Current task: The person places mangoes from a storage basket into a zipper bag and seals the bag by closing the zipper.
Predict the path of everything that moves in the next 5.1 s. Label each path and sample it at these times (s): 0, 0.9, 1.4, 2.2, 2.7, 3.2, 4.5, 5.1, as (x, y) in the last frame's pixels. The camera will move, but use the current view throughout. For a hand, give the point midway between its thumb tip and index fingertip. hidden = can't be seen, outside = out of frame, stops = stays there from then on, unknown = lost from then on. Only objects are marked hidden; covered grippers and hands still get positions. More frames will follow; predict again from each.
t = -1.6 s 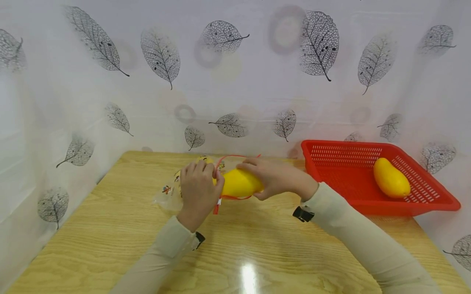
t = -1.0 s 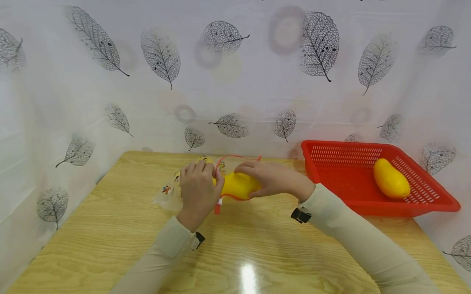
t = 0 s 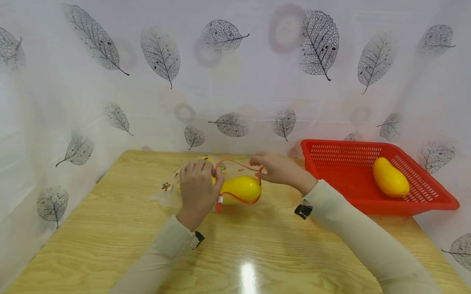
clear zipper bag with red seal: (209, 184) (207, 179) (206, 172) (205, 169) (203, 159) (200, 157) (220, 175) (223, 175)
yellow mango: (240, 189) (233, 175) (227, 163) (223, 148) (216, 147) (193, 162) (216, 170) (217, 174)
yellow mango: hidden hidden (190, 192) (194, 189) (191, 181) (188, 187) (207, 206) (208, 207)
left hand: (214, 174) (198, 163) (186, 151) (175, 135) (173, 126) (165, 121) (209, 160) (212, 159)
right hand: (253, 172) (249, 151) (244, 138) (239, 124) (232, 111) (233, 109) (249, 132) (253, 136)

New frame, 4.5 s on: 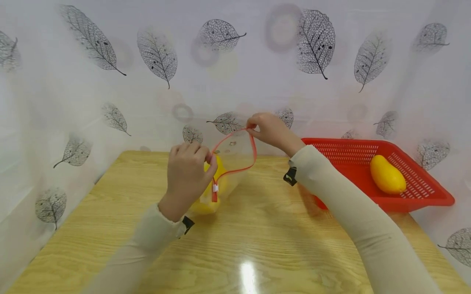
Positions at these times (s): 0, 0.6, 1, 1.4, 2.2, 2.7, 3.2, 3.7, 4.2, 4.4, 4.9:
left hand: (207, 160) (211, 159) (211, 161) (212, 163) (213, 163) stops
right hand: (247, 131) (251, 135) (252, 138) (252, 141) (287, 130) (316, 121) (331, 122) (340, 126) (351, 128) (356, 130) (366, 142)

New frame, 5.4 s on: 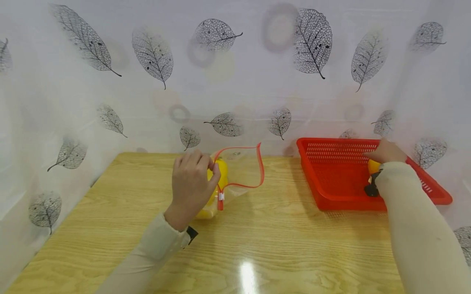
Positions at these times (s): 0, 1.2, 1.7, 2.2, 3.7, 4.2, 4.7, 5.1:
yellow mango: (375, 167) (374, 168) (368, 168) (360, 171) (351, 173) stops
right hand: (370, 153) (373, 166) (365, 169) (359, 173) (354, 175) unknown

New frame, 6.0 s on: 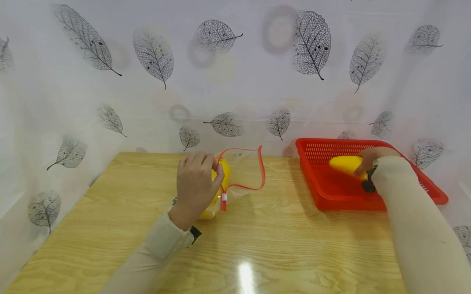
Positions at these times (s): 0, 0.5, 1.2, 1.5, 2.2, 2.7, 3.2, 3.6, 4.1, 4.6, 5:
yellow mango: (349, 167) (346, 159) (347, 154) (345, 153) (338, 149) (329, 145) (320, 142) (313, 139) (305, 136) (297, 135) (288, 134)
right hand: (357, 161) (349, 161) (346, 154) (343, 154) (337, 150) (329, 146) (320, 143) (314, 141) (307, 138) (300, 135) (290, 136)

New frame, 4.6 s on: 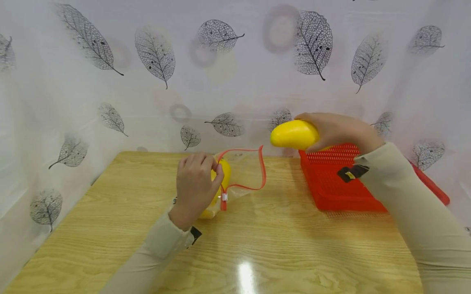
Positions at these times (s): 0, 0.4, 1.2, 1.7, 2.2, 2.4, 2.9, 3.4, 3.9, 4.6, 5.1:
yellow mango: (298, 135) (289, 134) (277, 136) (271, 144) (264, 152) (262, 157) (255, 165) (250, 169) (246, 174) (243, 184) (243, 184)
right hand: (301, 136) (292, 136) (282, 140) (278, 146) (272, 154) (269, 158) (263, 167) (258, 169) (253, 172) (251, 175) (254, 164)

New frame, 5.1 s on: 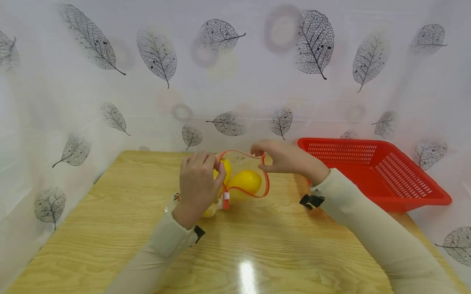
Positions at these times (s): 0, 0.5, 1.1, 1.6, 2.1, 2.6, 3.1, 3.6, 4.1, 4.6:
clear zipper bag with red seal: (224, 185) (223, 183) (224, 179) (234, 182) (231, 179) (231, 179) (233, 179) (242, 173) (246, 172) (249, 178)
yellow mango: (222, 173) (220, 174) (216, 176) (223, 189) (222, 182) (222, 184) (225, 180) (230, 175) (235, 173) (237, 179)
yellow mango: (244, 183) (242, 183) (241, 176) (249, 181) (249, 179) (249, 180) (251, 178) (259, 171) (266, 168) (266, 174)
yellow mango: (209, 212) (205, 210) (210, 209) (223, 218) (218, 213) (218, 214) (219, 211) (223, 203) (228, 198) (230, 202)
yellow mango: hidden hidden (232, 195) hidden hidden hidden hidden (255, 197) (260, 197) (261, 202)
left hand: (217, 169) (213, 166) (205, 157) (207, 151) (202, 143) (205, 150) (201, 169) (202, 150) (208, 141) (212, 149)
right hand: (255, 163) (256, 159) (263, 142) (270, 137) (263, 135) (263, 144) (267, 140) (281, 132) (294, 134) (291, 141)

